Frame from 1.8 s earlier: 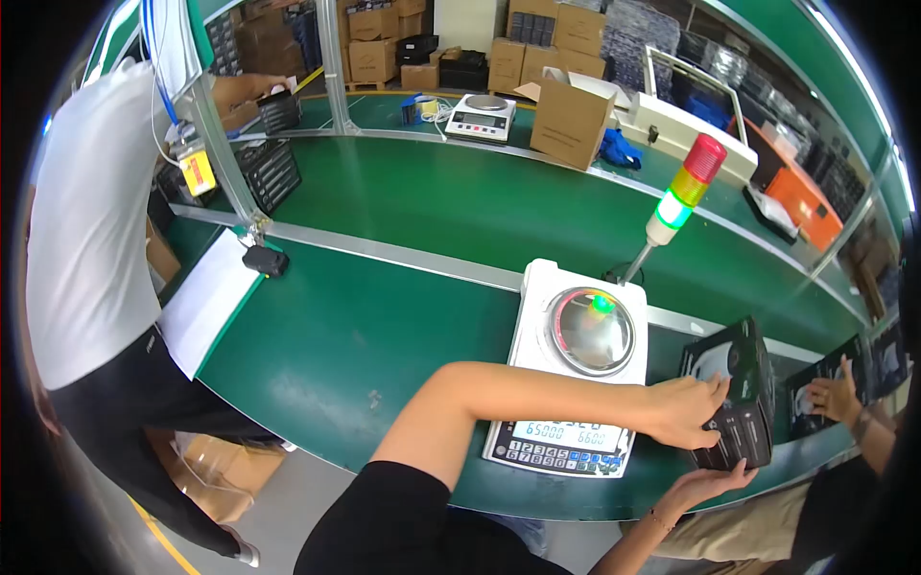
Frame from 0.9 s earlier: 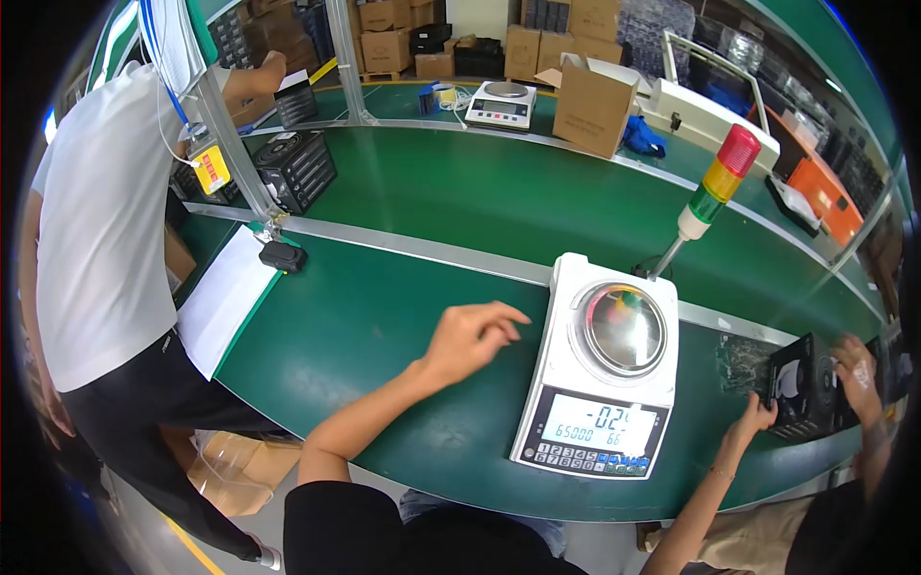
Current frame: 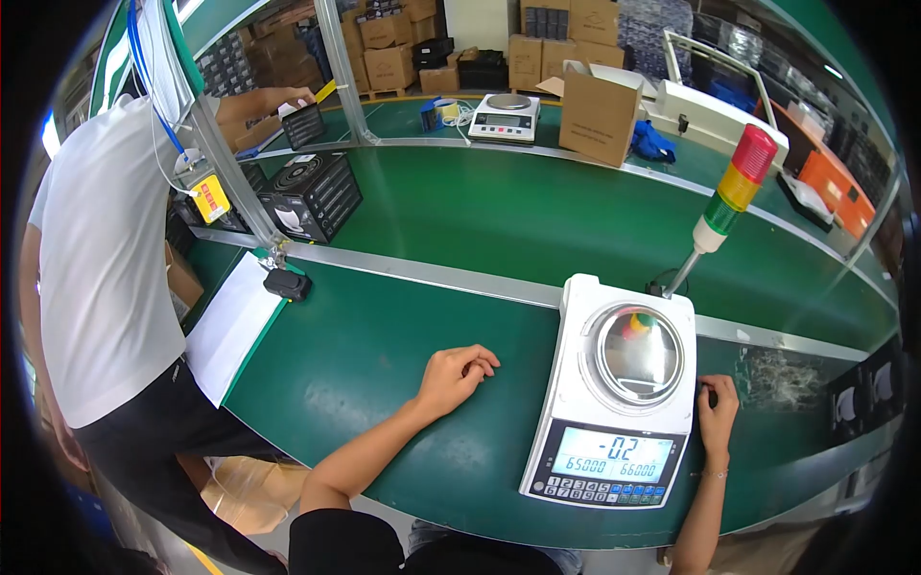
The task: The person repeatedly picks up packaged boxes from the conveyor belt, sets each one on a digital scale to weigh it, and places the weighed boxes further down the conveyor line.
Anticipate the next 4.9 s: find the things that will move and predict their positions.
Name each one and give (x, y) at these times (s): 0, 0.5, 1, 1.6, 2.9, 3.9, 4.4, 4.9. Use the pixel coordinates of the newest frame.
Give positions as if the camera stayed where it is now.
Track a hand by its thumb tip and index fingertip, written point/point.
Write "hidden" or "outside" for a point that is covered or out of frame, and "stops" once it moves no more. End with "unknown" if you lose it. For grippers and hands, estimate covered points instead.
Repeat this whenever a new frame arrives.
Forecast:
black product box: (314, 196) (314, 196) (314, 196) (314, 196) (574, 261) (648, 327) (648, 327) (749, 350)
right hand: (709, 390)/(706, 381) (703, 391)/(699, 390) (696, 393)/(694, 392) (696, 393)/(694, 390) (697, 398)/(697, 393) (694, 402)/(696, 393) (697, 400)/(696, 388) (782, 420)/(771, 394)

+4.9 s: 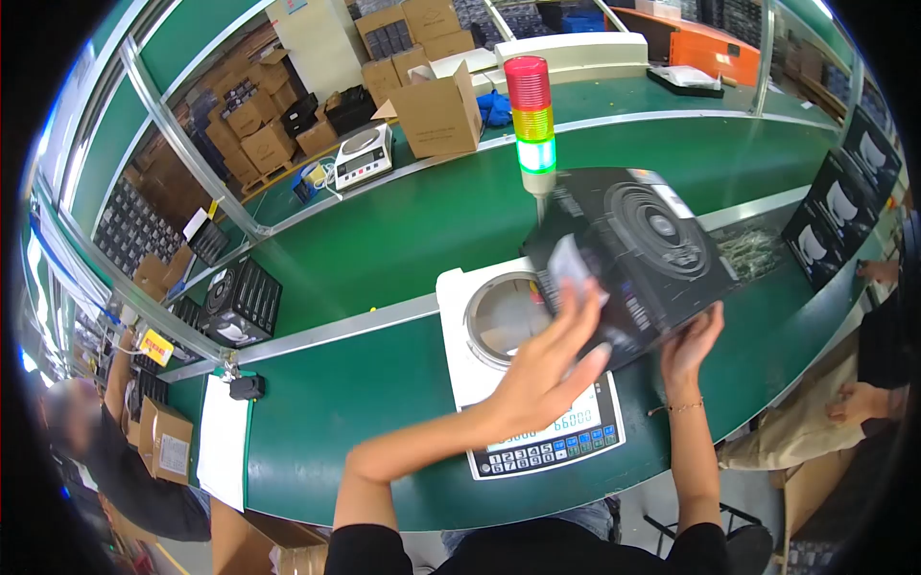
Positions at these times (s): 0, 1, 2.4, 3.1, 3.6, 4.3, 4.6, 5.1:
black product box: (629, 262) (758, 272) (814, 244) stops
black product box: (242, 302) (242, 302) (330, 267) (505, 288) (500, 289) (504, 287) (607, 270) (725, 266)
left hand: (601, 357)/(595, 288) (507, 372)/(520, 365) (261, 321)/(299, 300) (426, 318)/(442, 309) (360, 361)/(370, 354) (397, 374)/(411, 335) (578, 390)/(571, 298) (689, 309)/(685, 246)
right hand: (720, 305)/(696, 285) (769, 328)/(762, 328) (695, 307)/(688, 310) (691, 310)/(684, 313) (686, 311)/(679, 313) (647, 324)/(626, 300) (689, 319)/(657, 294) (769, 307)/(775, 307)

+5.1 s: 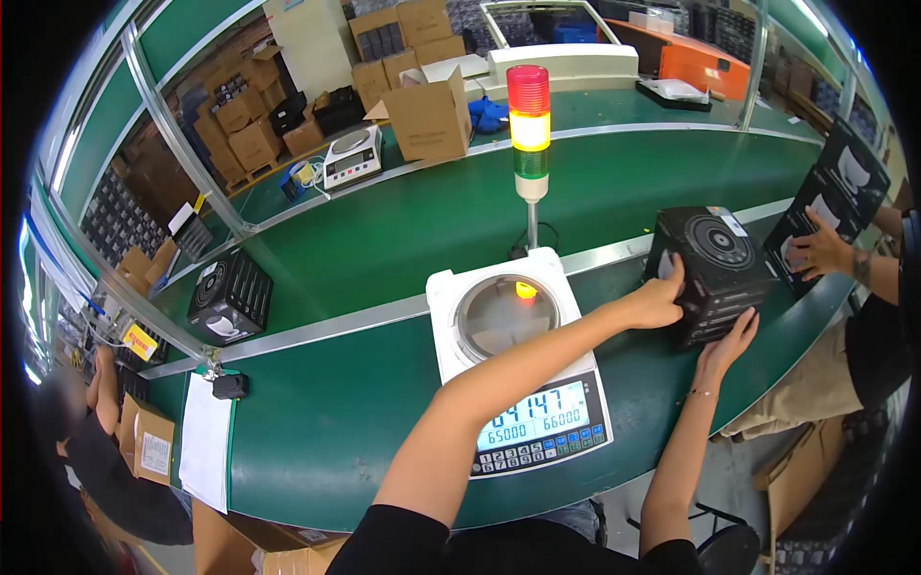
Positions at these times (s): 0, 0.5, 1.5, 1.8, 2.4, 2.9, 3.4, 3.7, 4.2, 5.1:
black product box: (708, 273) (718, 264) (737, 261) stops
black product box: (230, 296) (230, 296) (248, 286) (240, 294) (458, 281) (513, 278) (506, 283) (506, 283) (500, 282) (687, 264)
left hand: (674, 312)/(670, 253) (634, 308)/(659, 294) (249, 287)/(248, 308) (234, 329)/(241, 318) (374, 331)/(413, 323) (413, 305)/(458, 307) (358, 367)/(370, 348) (362, 367)/(373, 348) (391, 367)/(403, 316) (706, 266)/(656, 231)
right hand: (751, 311)/(757, 312) (699, 295)/(751, 295) (646, 304)/(669, 276) (639, 305)/(664, 276) (633, 313)/(665, 281) (623, 319)/(643, 285) (630, 318)/(627, 301) (627, 320)/(620, 314) (620, 323)/(613, 300) (725, 314)/(757, 305)

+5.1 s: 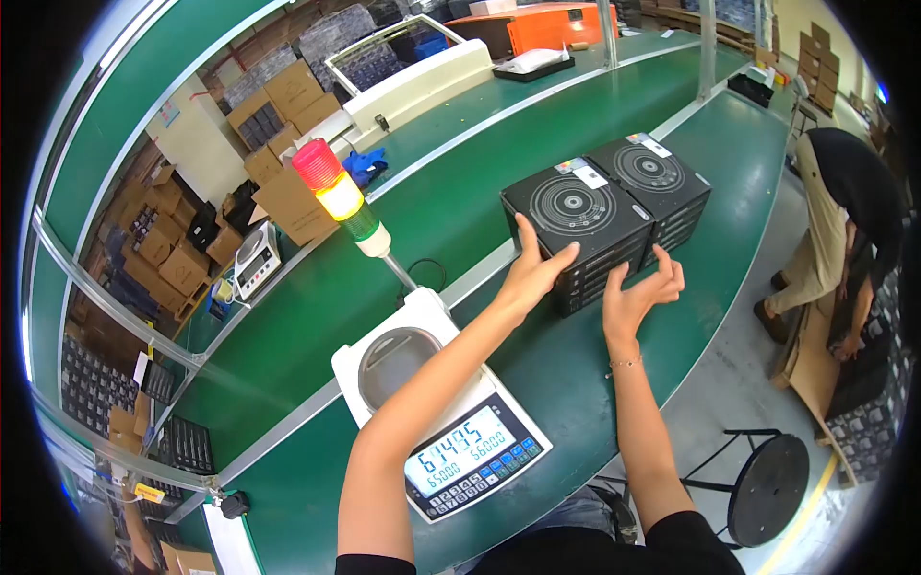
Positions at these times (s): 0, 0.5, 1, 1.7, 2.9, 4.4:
black product box: (578, 233) (637, 199) stops
black product box: (183, 447) (183, 447) (183, 447) (183, 447) (183, 447) (316, 372)
left hand: (573, 238)/(518, 222) (641, 254)/(597, 203) (333, 430)/(340, 428) (341, 457)/(344, 453) (325, 454)/(317, 444) (252, 442)/(286, 416)
right hand: (628, 270)/(658, 246) (615, 265)/(645, 241) (586, 280)/(583, 260) (521, 298)/(524, 301) (507, 313)/(510, 311) (508, 315)/(510, 316)

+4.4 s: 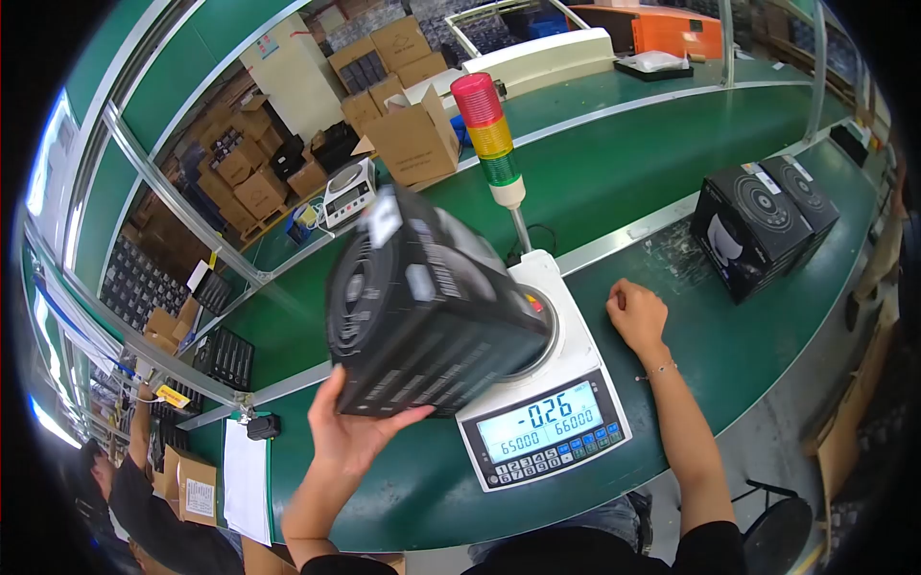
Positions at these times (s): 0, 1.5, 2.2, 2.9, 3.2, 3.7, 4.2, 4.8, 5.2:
black product box: (429, 306) (499, 295) (698, 276) (812, 189) stops
black product box: (220, 359) (220, 359) (220, 359) (220, 359) (220, 359) (258, 331) (257, 337) (440, 302) (485, 296)
left hand: (336, 366)/(381, 346) (387, 393)/(394, 359) (652, 313)/(651, 269) (361, 368)/(372, 357) (279, 344)/(278, 349) (259, 326)/(265, 349) (255, 373)/(261, 361) (369, 341)/(411, 338) (389, 339)/(429, 336)
right hand: (617, 298)/(618, 300) (619, 284)/(610, 284) (704, 324)/(756, 303) (658, 434)/(654, 428) (639, 450)/(633, 446) stops

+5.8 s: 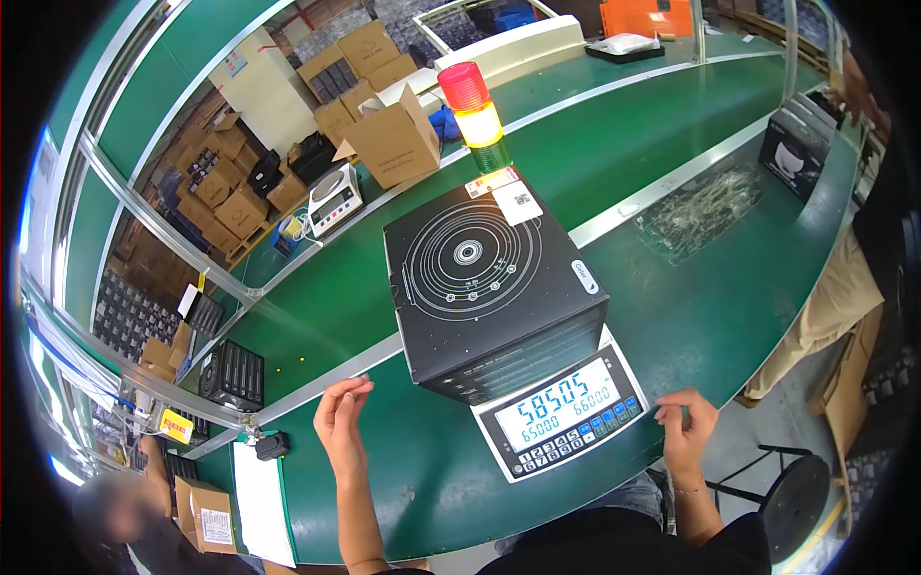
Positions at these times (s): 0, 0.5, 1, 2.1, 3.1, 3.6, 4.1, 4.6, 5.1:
black product box: (492, 285) (497, 282) (689, 268) (777, 179) stops
black product box: (232, 375) (232, 375) (232, 375) (232, 375) (258, 358) (261, 351) (390, 307) (498, 276) (499, 277)
left hand: (348, 394)/(358, 381) (436, 403)/(439, 340) (659, 268)/(659, 273) (398, 394)/(412, 391) (266, 335)/(265, 374) (279, 364)/(269, 385) (309, 400)/(352, 358) (407, 341)/(441, 317) (369, 400)/(370, 388)
right hand: (675, 402)/(663, 405) (594, 373)/(625, 293) (717, 310)/(776, 278) (658, 272)/(660, 257) (641, 275)/(640, 270) stops

